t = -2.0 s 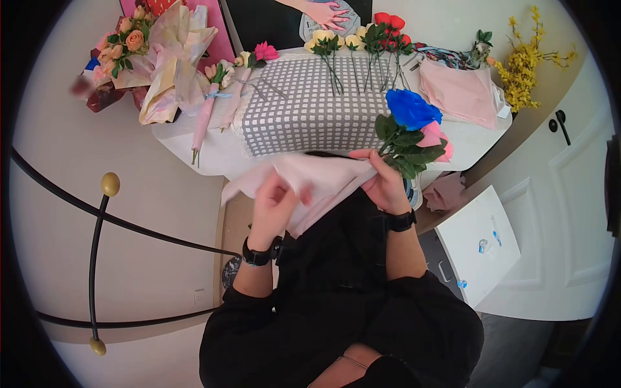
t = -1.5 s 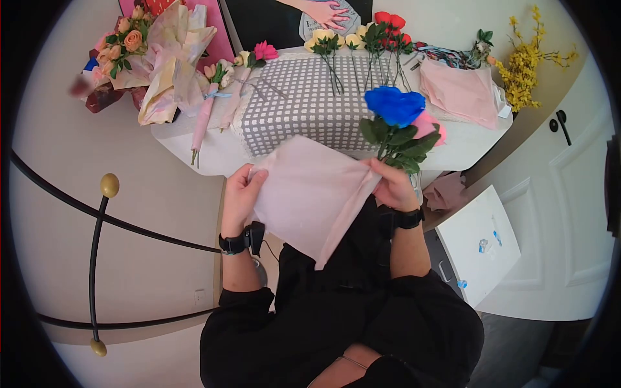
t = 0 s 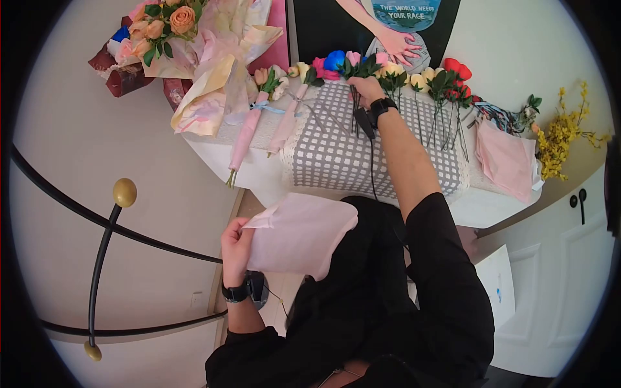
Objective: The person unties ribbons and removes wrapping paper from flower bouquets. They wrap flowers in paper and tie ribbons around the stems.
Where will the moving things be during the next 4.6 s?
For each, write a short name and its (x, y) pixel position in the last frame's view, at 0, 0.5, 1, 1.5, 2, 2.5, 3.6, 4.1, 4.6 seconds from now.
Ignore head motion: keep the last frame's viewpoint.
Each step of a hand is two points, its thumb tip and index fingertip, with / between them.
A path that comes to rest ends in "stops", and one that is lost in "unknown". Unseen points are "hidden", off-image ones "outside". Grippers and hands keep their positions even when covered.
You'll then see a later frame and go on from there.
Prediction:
pale pink wrapping paper: (297, 234) (310, 205) (403, 234) (414, 215) (508, 186) (506, 158) (514, 171) stops
magenta and yellow flower bunch: (311, 75) (311, 75) (311, 75) (311, 75) (311, 75) (311, 75) (322, 12) (441, 98) (446, 108)
pale pink wrapping paper: (288, 119) (288, 119) (288, 119) (288, 119) (288, 119) (288, 119) (298, 81) (391, 181) (391, 184)
gray ribbon: (305, 104) (305, 104) (305, 104) (305, 104) (305, 104) (305, 104) (302, 66) (393, 172) (396, 182)
left hand: (251, 225)/(254, 224) (242, 217)/(249, 214) (324, 234)/(323, 228) (338, 209)/(340, 206) (373, 180)/(371, 167) (280, 145)/(273, 133) (294, 112)/(285, 107) (372, 217)/(367, 207) (371, 220)/(367, 211)
right hand: (347, 79)/(348, 83) (383, 190)/(385, 155) (448, 212)/(434, 212) (441, 247)/(432, 230) (520, 199)/(507, 200) (524, 165)/(521, 173) (469, 189)/(467, 184) (417, 203)/(405, 195) (410, 213)/(398, 217)

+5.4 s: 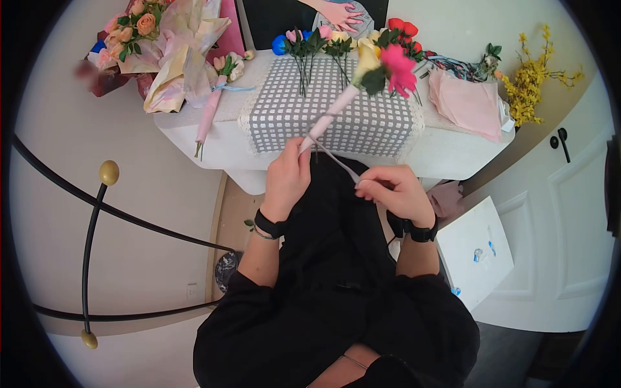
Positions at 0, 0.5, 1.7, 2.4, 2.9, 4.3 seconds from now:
magenta and yellow flower bunch: (381, 73) (319, 78) (296, 54) (383, 127) (389, 130) (384, 116)
pale pink wrapping paper: (327, 120) (287, 121) (272, 108) (340, 173) (345, 186) (308, 181)
gray ribbon: (332, 157) (461, 118) (423, 56) hidden hidden hidden
left hand: (305, 150)/(301, 143) (277, 152)/(274, 147) (260, 145)/(256, 143) (342, 191)/(334, 171) (343, 187)/(341, 181) (256, 170)/(261, 164)
right hand: (367, 179)/(362, 182) (549, 224)/(549, 204) (405, 56)/(407, 54) (346, 137)/(330, 139) (360, 141)/(344, 142) (354, 151)/(351, 141)

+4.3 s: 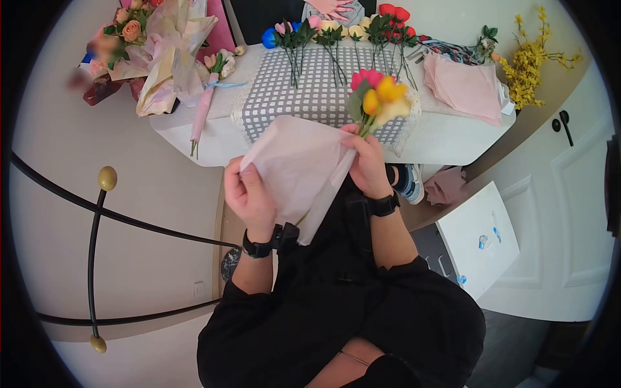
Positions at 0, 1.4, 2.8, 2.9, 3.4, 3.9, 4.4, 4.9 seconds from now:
magenta and yellow flower bunch: (376, 102) (250, 36) (254, 45) stops
pale pink wrapping paper: (298, 173) (213, 194) (326, 142) (345, 131) (468, 83) (465, 82) stops
left hand: (245, 165)/(250, 158) (160, 194)/(166, 198) (261, 137)/(271, 138) (277, 125)/(284, 127) (265, 122)/(263, 115) (243, 133)/(241, 125) (206, 117)/(199, 108) (203, 115)/(194, 116)
right hand: (347, 139)/(344, 130) (243, 49)/(247, 48) (381, 149)/(374, 153) (415, 134)/(405, 140) (506, 87)/(503, 91) (501, 102)/(501, 104) (479, 78)/(482, 70) (455, 88)/(461, 85)

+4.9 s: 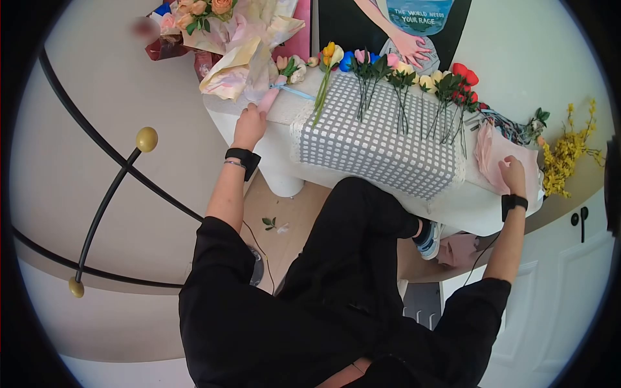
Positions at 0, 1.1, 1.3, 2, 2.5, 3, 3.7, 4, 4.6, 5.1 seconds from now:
peach and white flower bunch: (289, 69) (366, 100) (365, 104) (400, 114) (409, 121) (389, 119) (329, 100) (351, 104) (411, 160) (417, 170)
glossy pink wrapping paper: (269, 100) (354, 185) (351, 186) (362, 189) (365, 193) (353, 184) (326, 170) (338, 173) (377, 210) (366, 207)
light blue ribbon: (284, 88) (360, 162) (357, 168) (372, 179) (372, 188) (381, 174) (498, 104) (502, 123) stops
left hand: (263, 114)/(253, 111) (365, 205)/(367, 199) (359, 202)/(358, 199) (365, 205)/(360, 204) (366, 208)/(364, 196) (351, 200)/(346, 199) (337, 184)/(336, 188) (348, 187)/(345, 189) (374, 223)/(371, 204) (356, 200)/(359, 199)
right hand: (499, 165)/(504, 163) (357, 197)/(353, 192) (381, 181)/(384, 175) (414, 178)/(418, 167) (381, 193)/(387, 178) (413, 183)/(416, 182) (500, 105)/(508, 97) (470, 130)/(465, 121) (392, 184)/(384, 182) (402, 194)/(391, 178)

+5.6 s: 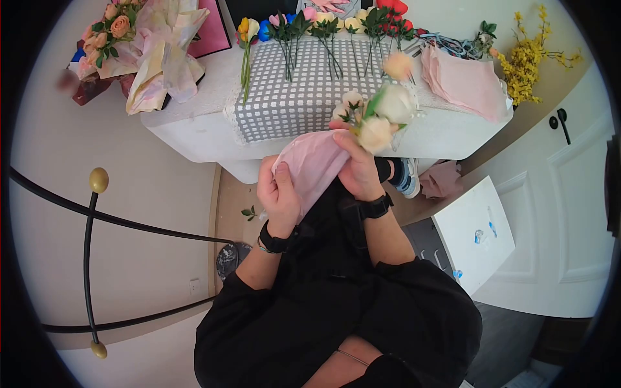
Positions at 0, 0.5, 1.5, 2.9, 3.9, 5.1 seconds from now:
peach and white flower bunch: (376, 113) (366, 109) (372, 113) (208, 63) (219, 57) (219, 57)
glossy pink wrapping paper: (310, 168) (301, 171) (206, 189) (208, 198) (327, 127) (470, 80)
left hand: (281, 163)/(287, 156) (262, 177)/(269, 165) (146, 193)/(153, 186) (163, 190)/(170, 183) (247, 115)/(256, 117) (332, 149)/(332, 146)
right hand: (336, 138)/(333, 125) (339, 133)/(337, 124) (357, 129)/(353, 129) (201, 60)/(224, 53) (390, 137)/(379, 138) (506, 84)/(508, 93)

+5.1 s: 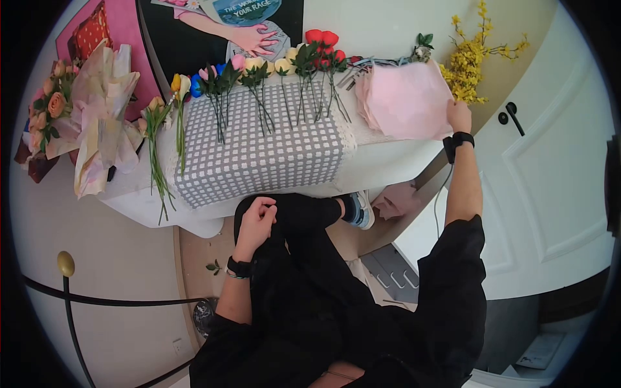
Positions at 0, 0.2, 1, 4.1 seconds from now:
left hand: (274, 208)/(274, 205) (270, 211)/(270, 207) (268, 211)/(269, 208) (364, 133)/(360, 98)
right hand: (448, 98)/(451, 105) (450, 114)/(453, 113) (380, 110)/(400, 100) (146, 192)/(133, 187)

